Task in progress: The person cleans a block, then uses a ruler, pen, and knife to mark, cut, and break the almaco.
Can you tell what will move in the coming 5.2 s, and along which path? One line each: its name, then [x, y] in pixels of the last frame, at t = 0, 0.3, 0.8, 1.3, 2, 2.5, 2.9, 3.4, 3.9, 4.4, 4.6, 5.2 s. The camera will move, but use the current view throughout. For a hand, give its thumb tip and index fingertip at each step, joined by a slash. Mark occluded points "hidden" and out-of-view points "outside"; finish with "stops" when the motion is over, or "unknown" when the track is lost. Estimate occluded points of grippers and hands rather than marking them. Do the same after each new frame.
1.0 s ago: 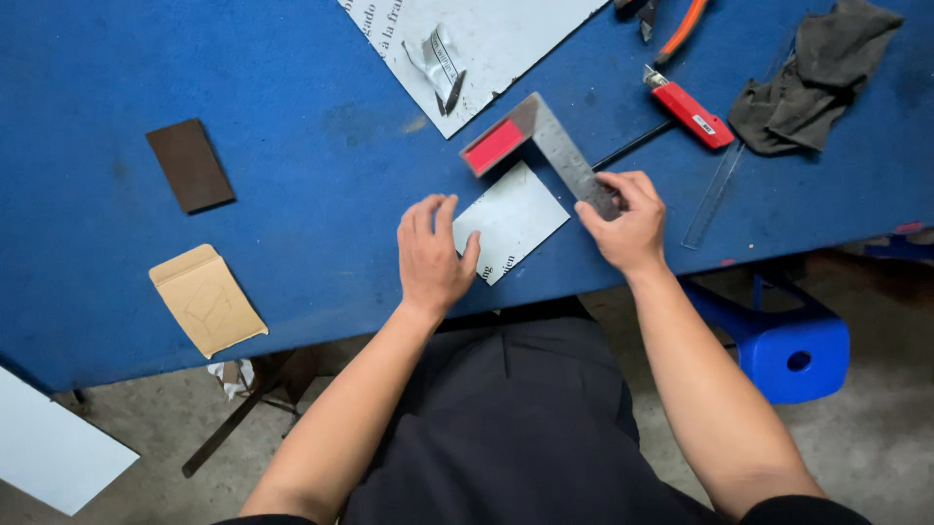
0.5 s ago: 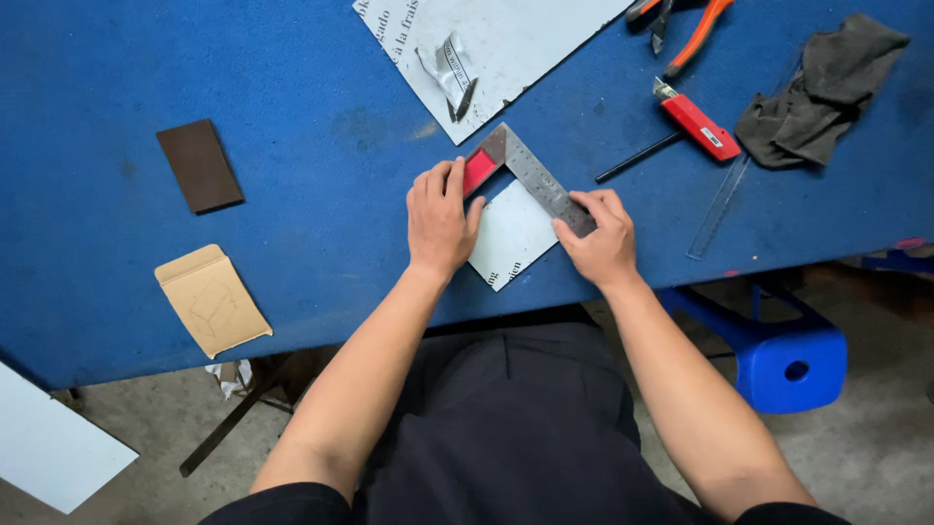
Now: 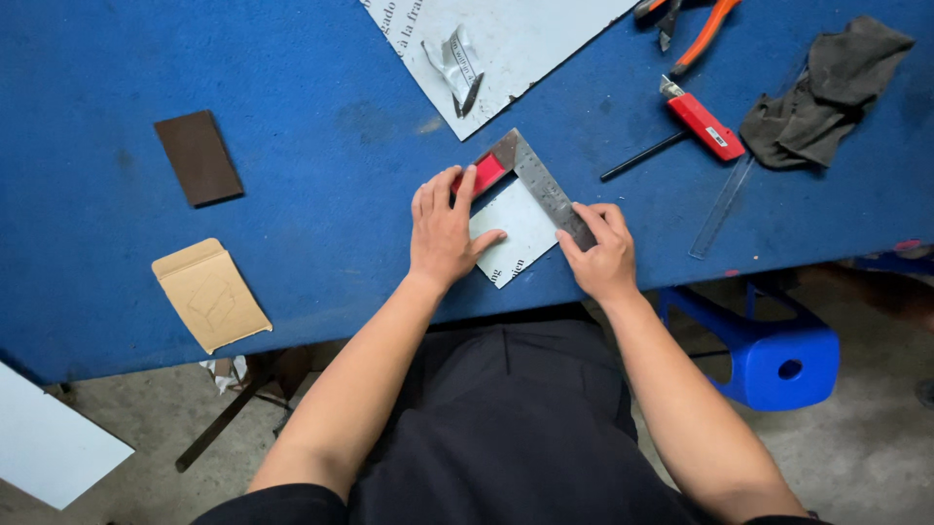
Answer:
steel try square with red handle: [534, 175] [528, 187] stops
red utility knife: [703, 122] [703, 122] [703, 122] [703, 122] [703, 122] [703, 122] [701, 111] [542, 225] [534, 225] [535, 226] [537, 221] [548, 238]
left hand: [502, 237]/[470, 170] [502, 238]/[468, 176] [504, 236]/[469, 181] [500, 231]/[474, 183] [534, 245]/[488, 186] [534, 244]/[494, 186] [533, 243]/[499, 185] [529, 241]/[497, 186] [517, 231]/[497, 188] [509, 208]/[495, 186] stops
right hand: [561, 232]/[575, 207] [557, 246]/[571, 221] [559, 252]/[575, 228] [564, 263]/[584, 241] [568, 263]/[586, 242] [624, 227]/[633, 217] [692, 119]/[705, 102] [533, 231]/[537, 218] [527, 232]/[536, 225] [525, 231]/[537, 232] [526, 230]/[538, 233] [540, 243]/[552, 249]

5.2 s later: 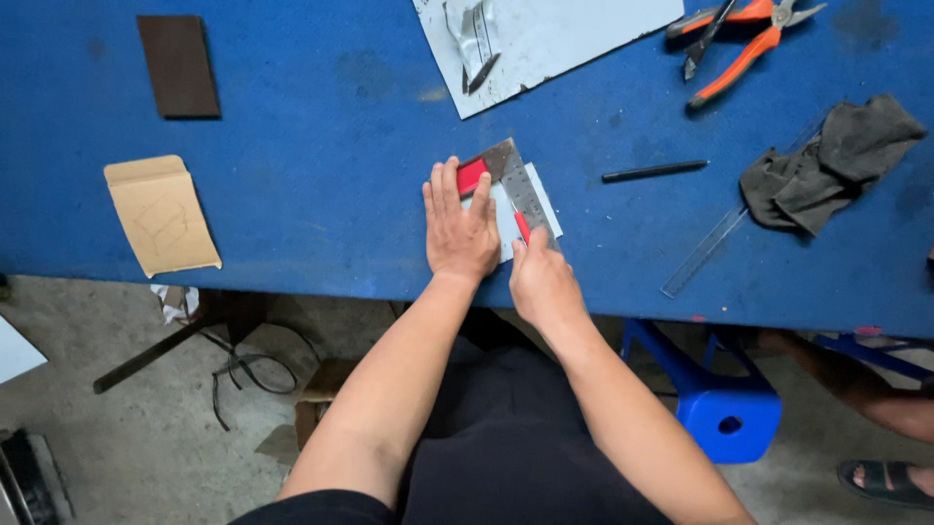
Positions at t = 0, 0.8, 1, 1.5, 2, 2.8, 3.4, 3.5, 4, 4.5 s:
steel try square with red handle: [521, 188] [520, 191] [522, 194] [522, 192] [522, 192] [524, 192] [487, 185] [486, 190] [488, 188] [490, 202]
red utility knife: [527, 238] [547, 280] [553, 287] [557, 287] [555, 290] [682, 235] stops
left hand: [492, 196]/[485, 174] [492, 197]/[486, 174] [492, 196]/[486, 175] [494, 199]/[488, 175] [494, 199]/[488, 174] [492, 189]/[481, 143] [453, 178]/[437, 139] [451, 183]/[436, 141] [429, 197]/[424, 156] [428, 209]/[430, 171]
right hand: [518, 242]/[529, 251] [539, 281]/[550, 290] [542, 289]/[552, 298] [547, 294]/[556, 301] [547, 296]/[555, 302] [658, 243]/[694, 234] [503, 278]/[526, 244] [508, 278]/[525, 247] [520, 277]/[534, 249] [520, 289]/[533, 262]

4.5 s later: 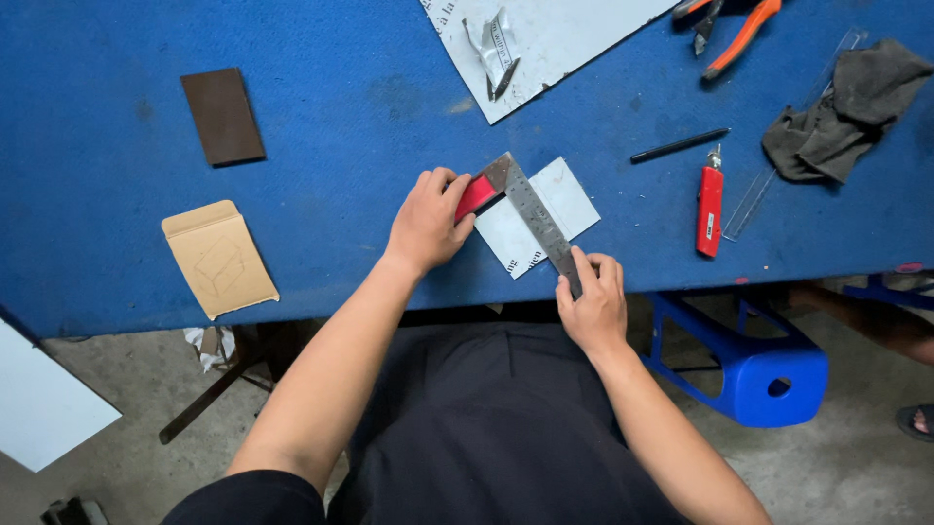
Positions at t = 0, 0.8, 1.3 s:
left hand: [467, 215]/[466, 179] [519, 252]/[474, 184] [515, 245]/[491, 196]
right hand: [564, 279]/[574, 251] [569, 286]/[579, 256] [577, 305]/[587, 270]

